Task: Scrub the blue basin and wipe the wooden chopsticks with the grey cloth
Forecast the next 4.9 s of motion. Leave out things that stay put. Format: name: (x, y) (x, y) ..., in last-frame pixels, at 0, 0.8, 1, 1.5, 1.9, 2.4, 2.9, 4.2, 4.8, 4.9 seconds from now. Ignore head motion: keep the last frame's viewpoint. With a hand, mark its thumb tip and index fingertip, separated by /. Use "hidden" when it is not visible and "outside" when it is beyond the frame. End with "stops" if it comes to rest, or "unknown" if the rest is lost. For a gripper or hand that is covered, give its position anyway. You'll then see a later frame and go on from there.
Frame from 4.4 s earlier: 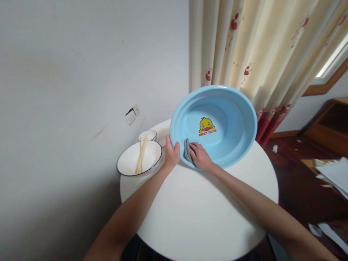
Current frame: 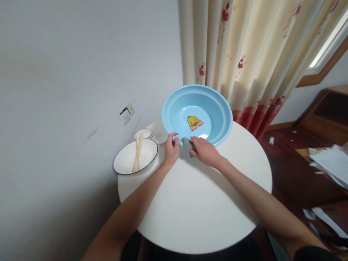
left hand: (178, 137)/(178, 134) (176, 137)/(177, 135) (175, 134)/(175, 133) (174, 134)/(174, 133) (178, 137)/(176, 133) (177, 138)/(176, 133) (173, 134)/(170, 130) unknown

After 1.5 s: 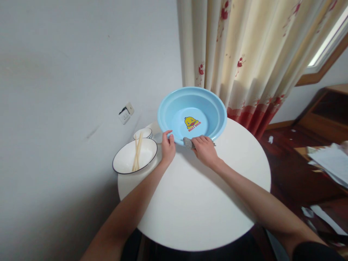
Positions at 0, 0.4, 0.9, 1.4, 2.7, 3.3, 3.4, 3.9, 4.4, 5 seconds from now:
right hand: (192, 148)/(192, 144) (189, 149)/(187, 144) (186, 152)/(185, 144) (190, 150)/(188, 145) stops

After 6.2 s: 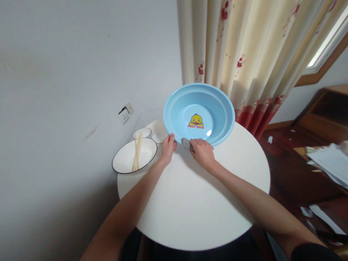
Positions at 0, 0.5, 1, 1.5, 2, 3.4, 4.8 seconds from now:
left hand: (174, 132)/(173, 142) (180, 136)/(178, 145) (181, 136)/(178, 147) (176, 132)/(174, 143) stops

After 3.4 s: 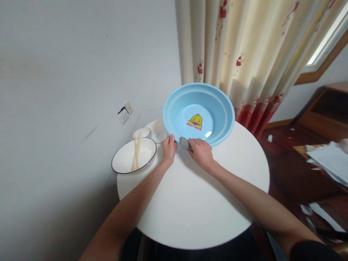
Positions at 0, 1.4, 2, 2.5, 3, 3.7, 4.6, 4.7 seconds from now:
left hand: (173, 132)/(172, 143) (174, 133)/(173, 144) (180, 137)/(178, 146) stops

